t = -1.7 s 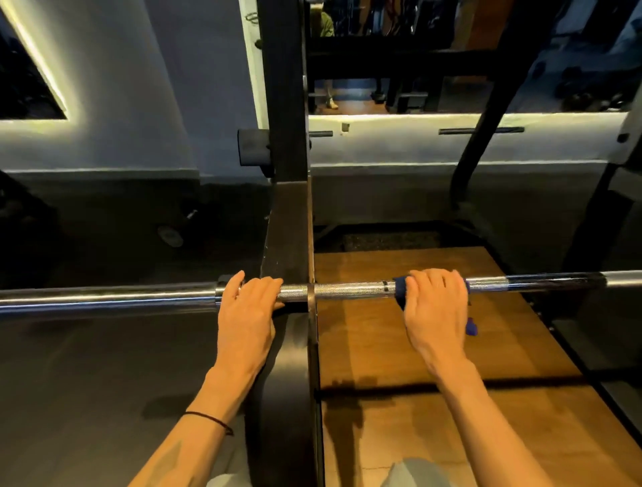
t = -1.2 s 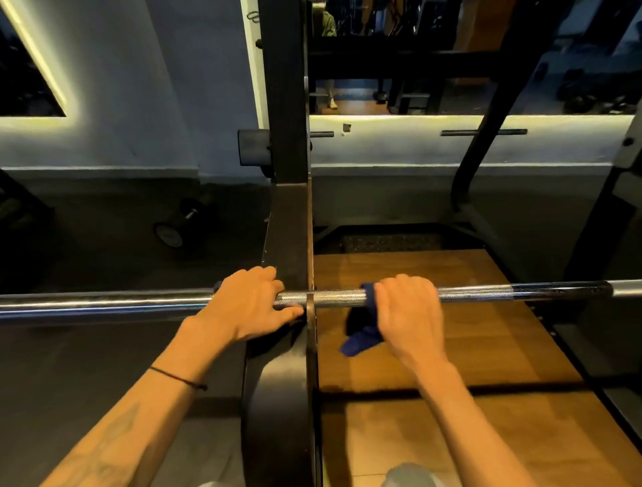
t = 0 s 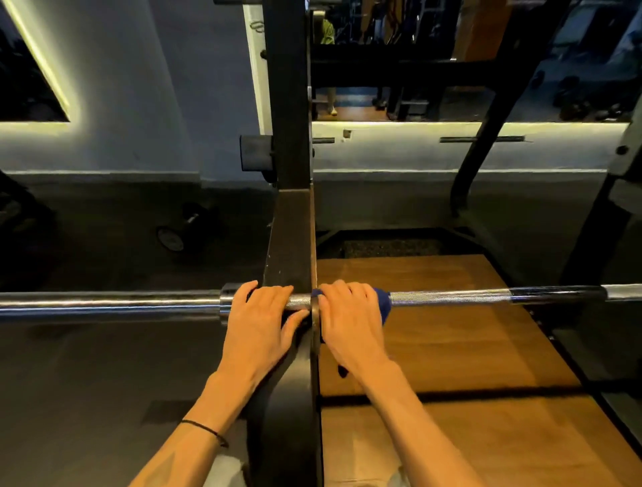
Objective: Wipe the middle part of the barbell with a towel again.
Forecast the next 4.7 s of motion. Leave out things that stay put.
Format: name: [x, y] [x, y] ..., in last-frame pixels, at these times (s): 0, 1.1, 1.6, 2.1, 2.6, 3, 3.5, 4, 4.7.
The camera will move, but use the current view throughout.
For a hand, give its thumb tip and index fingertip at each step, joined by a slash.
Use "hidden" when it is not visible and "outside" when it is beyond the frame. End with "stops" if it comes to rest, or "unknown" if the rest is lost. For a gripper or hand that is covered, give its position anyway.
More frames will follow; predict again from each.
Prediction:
dark blue towel: [359, 309] [352, 312] [410, 324] [394, 325] [347, 312] [348, 315] [398, 325] [360, 303] [397, 315]
left hand: [300, 309]/[290, 292] [296, 309]/[297, 295] [300, 302]/[302, 293] [292, 317]/[294, 296] [306, 307]/[298, 293] [296, 309]/[301, 297] [294, 322]/[299, 302] [291, 316]/[300, 292] [311, 291]/[304, 304]
right hand: [324, 296]/[324, 303] [362, 290]/[363, 298] [420, 284]/[420, 304] [406, 289]/[410, 307] [336, 291]/[340, 303] [343, 292]/[344, 301] [392, 283]/[409, 306] [319, 295]/[324, 302] [404, 288]/[401, 307]

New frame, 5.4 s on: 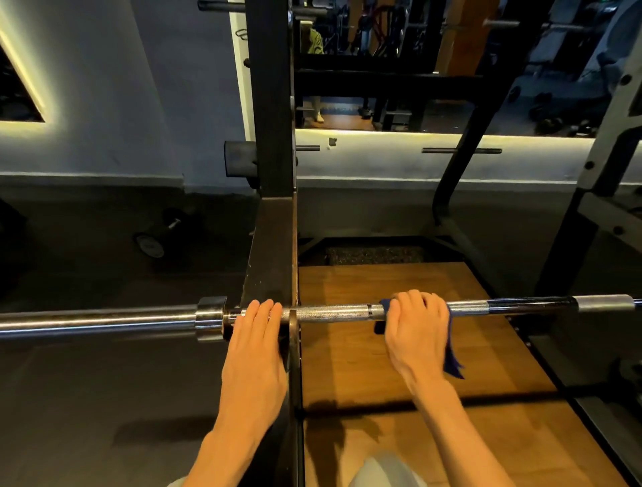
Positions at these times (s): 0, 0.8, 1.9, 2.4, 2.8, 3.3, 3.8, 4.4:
dark blue towel: [433, 329] [361, 326] [401, 334] [341, 329] [439, 328] [326, 314] [373, 329] [414, 327]
left hand: [278, 347]/[277, 305] [286, 309]/[281, 315] [267, 323]/[280, 300] [257, 341]/[269, 318] [291, 317]/[283, 296] [279, 325]/[282, 313] [287, 342]/[284, 310] [285, 338]/[285, 305]
right hand: [398, 299]/[393, 316] [320, 308]/[320, 318] [404, 295]/[408, 318] [303, 310]/[305, 315] [405, 295]/[402, 311] [321, 304]/[324, 307] [329, 305]/[331, 316] [373, 298]/[367, 312]

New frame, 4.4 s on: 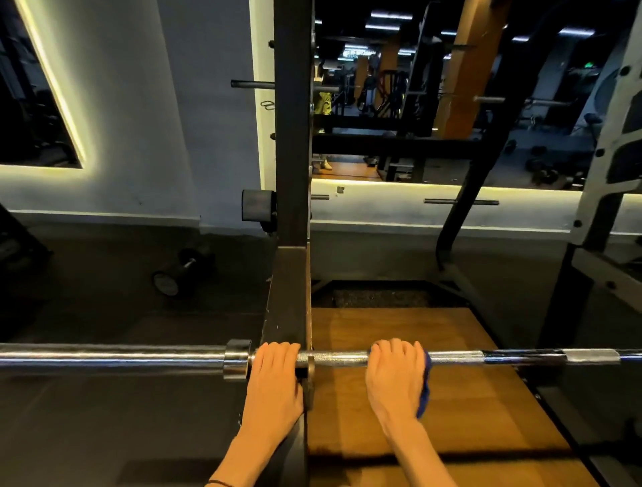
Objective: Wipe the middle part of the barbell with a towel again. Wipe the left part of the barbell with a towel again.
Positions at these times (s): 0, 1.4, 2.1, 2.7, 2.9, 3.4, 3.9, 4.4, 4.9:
dark blue towel: [417, 377] [393, 383] [341, 366] [348, 369] [341, 382] [331, 379] [340, 363] [355, 357] [253, 310]
left hand: [300, 383]/[301, 352] [286, 378]/[294, 362] [296, 375]/[298, 354] [302, 378]/[301, 360] [290, 380]/[296, 361] [287, 387]/[295, 359] [291, 394]/[295, 350] [285, 393]/[290, 348] [292, 397]/[296, 356]
right hand: [380, 347]/[375, 360] [346, 384]/[344, 341] [333, 388]/[325, 340] [330, 386]/[330, 347] [352, 369]/[358, 342] [331, 362]/[331, 349] [323, 370]/[321, 349] [346, 361]/[341, 350] [274, 274]/[274, 284]

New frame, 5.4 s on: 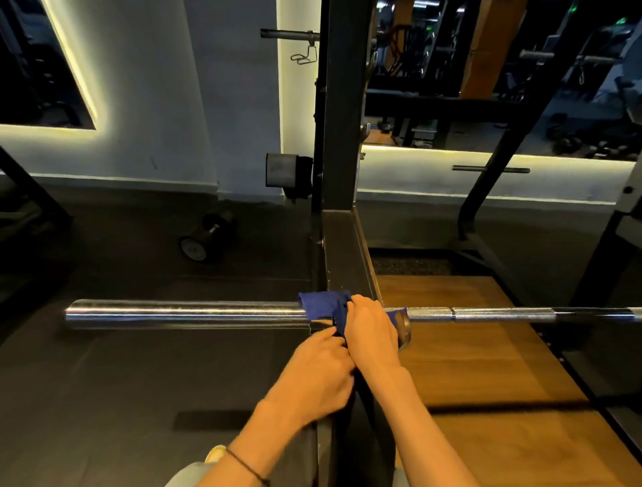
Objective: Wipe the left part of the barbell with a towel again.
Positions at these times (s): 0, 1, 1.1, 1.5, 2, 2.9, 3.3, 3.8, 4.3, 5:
dark blue towel: [339, 309] [359, 311] [363, 314] [362, 320] [362, 325] [368, 327] [369, 331] [359, 314] [366, 323] [356, 313]
left hand: [349, 381]/[357, 369] [278, 317]/[268, 305] [278, 319]/[268, 306] [281, 308]/[270, 305] [280, 312]/[270, 305] [279, 315]/[269, 307] [280, 315]/[270, 306] [281, 310]/[271, 302] [283, 314]/[271, 304] [265, 337]/[265, 300]
right hand: [349, 310]/[351, 302] [323, 315]/[333, 309] [341, 313]/[345, 311] [336, 335]/[349, 308] [319, 338]/[348, 307] [321, 313]/[353, 293] [314, 325]/[342, 298] [341, 310]/[363, 290] [345, 294]/[345, 308] [346, 319]/[343, 311]

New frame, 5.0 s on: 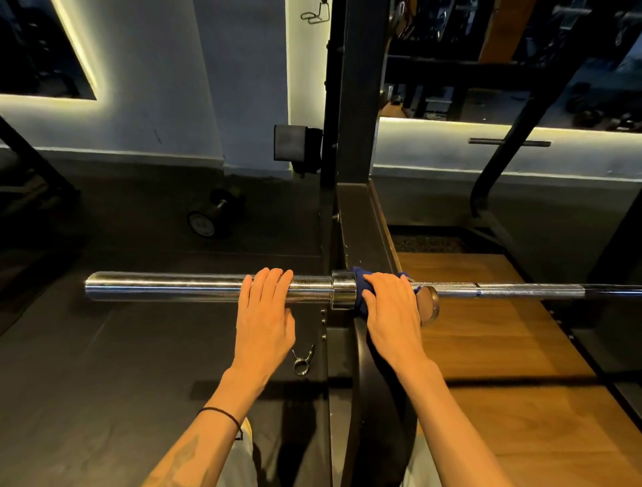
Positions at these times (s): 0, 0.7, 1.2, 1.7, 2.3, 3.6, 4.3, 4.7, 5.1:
dark blue towel: [379, 287] [367, 296] [356, 301] [343, 307] [332, 313] hidden [305, 301] [293, 308] [299, 302]
left hand: [286, 310]/[286, 273] [290, 299]/[289, 268] [231, 278]/[206, 283] [229, 289]/[204, 275] [228, 288]/[205, 273] [222, 302]/[201, 273] [235, 290]/[216, 277] stops
right hand: [369, 293]/[365, 284] [316, 274]/[319, 283] [288, 290]/[290, 284] [272, 291]/[288, 267] [258, 288]/[274, 261] [276, 282]/[300, 269] [298, 297]/[319, 267] [297, 276]/[299, 270] [309, 275]/[319, 269]

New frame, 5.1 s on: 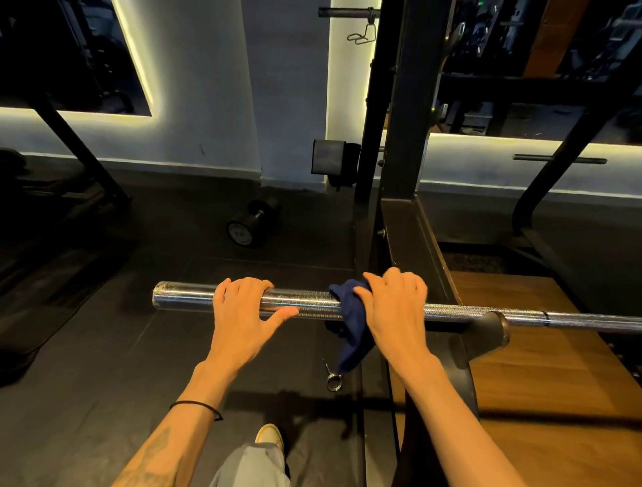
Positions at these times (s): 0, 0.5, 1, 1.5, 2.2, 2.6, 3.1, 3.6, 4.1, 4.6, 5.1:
dark blue towel: [353, 319] [352, 317] [357, 323] [356, 324] [344, 338] [406, 288] [413, 309] [378, 311] [362, 299] [342, 302] [333, 303]
left hand: [294, 304]/[273, 290] [283, 309]/[272, 289] [263, 324]/[262, 291] [283, 322]/[270, 288] [297, 315]/[280, 288] [296, 314]/[279, 289] [296, 317]/[277, 288] [297, 315]/[279, 288] [297, 317]/[279, 288] [294, 317]/[277, 287] [293, 315]/[278, 283]
right hand: [364, 292]/[374, 287] [283, 301]/[303, 285] [284, 323]/[306, 288] [279, 324]/[303, 284] [339, 323]/[338, 304] [458, 230]/[444, 252] [389, 336]/[396, 304] [319, 304]/[320, 295] [340, 300]/[349, 281] [321, 306]/[324, 286] [299, 306]/[304, 284]

